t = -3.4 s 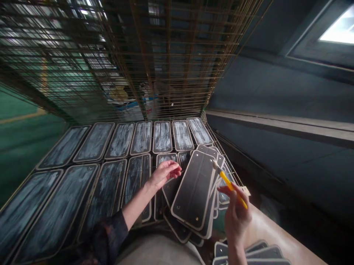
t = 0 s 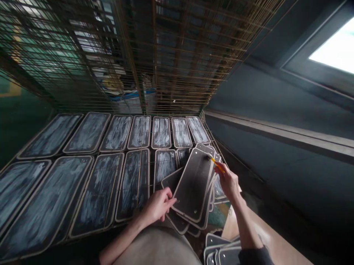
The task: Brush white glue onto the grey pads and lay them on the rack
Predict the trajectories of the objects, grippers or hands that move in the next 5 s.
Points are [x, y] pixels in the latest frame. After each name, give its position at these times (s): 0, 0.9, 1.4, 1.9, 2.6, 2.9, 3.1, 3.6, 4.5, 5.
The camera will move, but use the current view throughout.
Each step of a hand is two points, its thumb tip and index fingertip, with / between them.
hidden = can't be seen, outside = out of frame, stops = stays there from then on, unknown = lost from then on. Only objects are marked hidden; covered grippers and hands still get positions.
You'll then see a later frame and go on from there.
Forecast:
yellow-handled glue brush: [216, 163] [208, 210] [209, 158] [207, 166] [203, 196] [220, 165] [212, 165] [210, 162] [207, 207] [219, 167]
right hand: [217, 169]/[215, 164] [216, 208]/[209, 207] [210, 162]/[208, 158] [211, 170]/[206, 167] [211, 196]/[206, 194] [222, 167]/[219, 163] [215, 171]/[212, 168] [213, 166]/[209, 162] [219, 204]/[212, 203] [222, 172]/[219, 168]

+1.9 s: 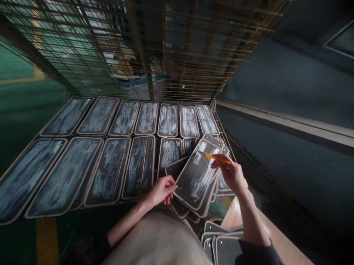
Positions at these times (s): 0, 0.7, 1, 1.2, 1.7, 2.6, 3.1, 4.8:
yellow-handled glue brush: [213, 158] [207, 188] [229, 158] [220, 157] [218, 154] [209, 199] [227, 160] hidden
grey rounded pad: [198, 173] [198, 173] [199, 174] [197, 174] [197, 174] [199, 170] [198, 172] [153, 122]
left hand: [178, 185]/[174, 187] [178, 184]/[174, 186] [178, 184]/[174, 186] [178, 184]/[174, 186] [178, 184]/[174, 185] [178, 183]/[175, 185] [178, 183]/[174, 185] [126, 122]/[133, 117]
right hand: [218, 162]/[213, 159] [215, 188]/[209, 186] [231, 160]/[228, 156] [222, 164]/[219, 160] [220, 159]/[217, 154] [223, 197]/[216, 196] [229, 166]/[227, 161] unknown

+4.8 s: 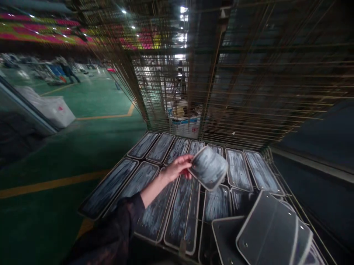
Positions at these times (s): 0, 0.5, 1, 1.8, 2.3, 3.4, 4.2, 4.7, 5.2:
yellow-handled glue brush: hidden hidden outside [308, 229] [316, 237] [324, 235] [301, 227] outside outside
grey rounded pad: [209, 167] [179, 151] stops
grey rounded pad: [268, 230] [268, 230] [268, 230] [279, 243] [282, 243] [286, 252] [280, 252] [283, 249] [283, 252]
left hand: [192, 165]/[195, 161] [169, 156]/[169, 157] [167, 165]/[165, 164] [246, 245]/[236, 241] [247, 245]/[239, 240] [247, 246]/[241, 243] [244, 246]/[239, 239] [243, 246]/[241, 241] [241, 245]/[239, 240]

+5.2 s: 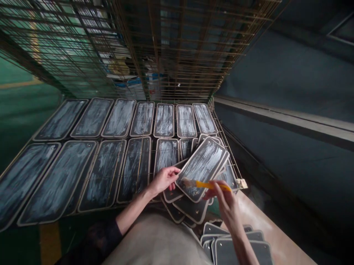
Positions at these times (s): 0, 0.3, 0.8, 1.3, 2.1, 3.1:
yellow-handled glue brush: [205, 185] [218, 156] [230, 154] [230, 159] [217, 169] [229, 154]
right hand: [217, 185]/[213, 180] [227, 156]/[224, 156] [236, 157]/[233, 155] [233, 162]/[231, 158] [225, 168]/[222, 168] [235, 154]/[231, 154]

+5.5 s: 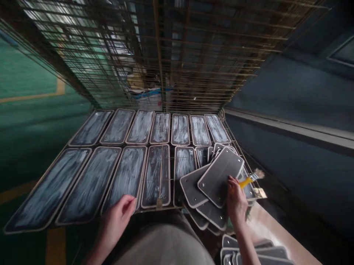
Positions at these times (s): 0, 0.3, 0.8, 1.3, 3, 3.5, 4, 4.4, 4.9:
yellow-handled glue brush: [248, 180] [262, 188] [290, 254] outside outside outside outside [276, 205] [321, 193]
grey rounded pad: [220, 176] [221, 175] [221, 175] [221, 175] [221, 175] [221, 175] [221, 175] [221, 177] [237, 171]
left hand: [135, 203]/[133, 205] [197, 187]/[196, 184] [206, 187]/[205, 188] [203, 186]/[199, 185] unknown
right hand: [229, 186]/[228, 180] [245, 196]/[241, 186] [273, 256]/[270, 240] outside outside outside outside [294, 220]/[284, 210] [340, 209]/[330, 199]

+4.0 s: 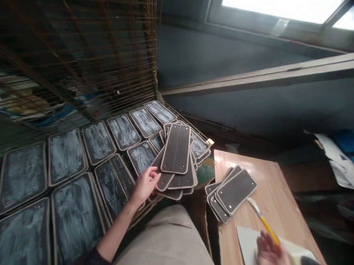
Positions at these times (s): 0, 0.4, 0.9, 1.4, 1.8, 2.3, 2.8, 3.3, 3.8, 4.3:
yellow-handled glue brush: [264, 222] [210, 144] [224, 120] [196, 136] [186, 134] [184, 171] [178, 139] [170, 154] [175, 159] [176, 146]
grey rounded pad: [176, 148] [177, 149] [178, 137] [173, 163] stops
left hand: [160, 174]/[158, 171] [167, 164]/[162, 167] [166, 143]/[161, 145] [163, 181]/[157, 187] [163, 180]/[159, 184] [162, 180]/[159, 184] [162, 180]/[159, 183] [159, 181]/[159, 183] stops
right hand: [270, 226]/[266, 223] [220, 146]/[215, 144] [232, 123]/[228, 120] [202, 137]/[199, 134] [187, 137]/[184, 135] [190, 172]/[187, 172] [182, 138]/[180, 138] [174, 155]/[171, 155] [181, 152]/[179, 153] [181, 150]/[177, 148]

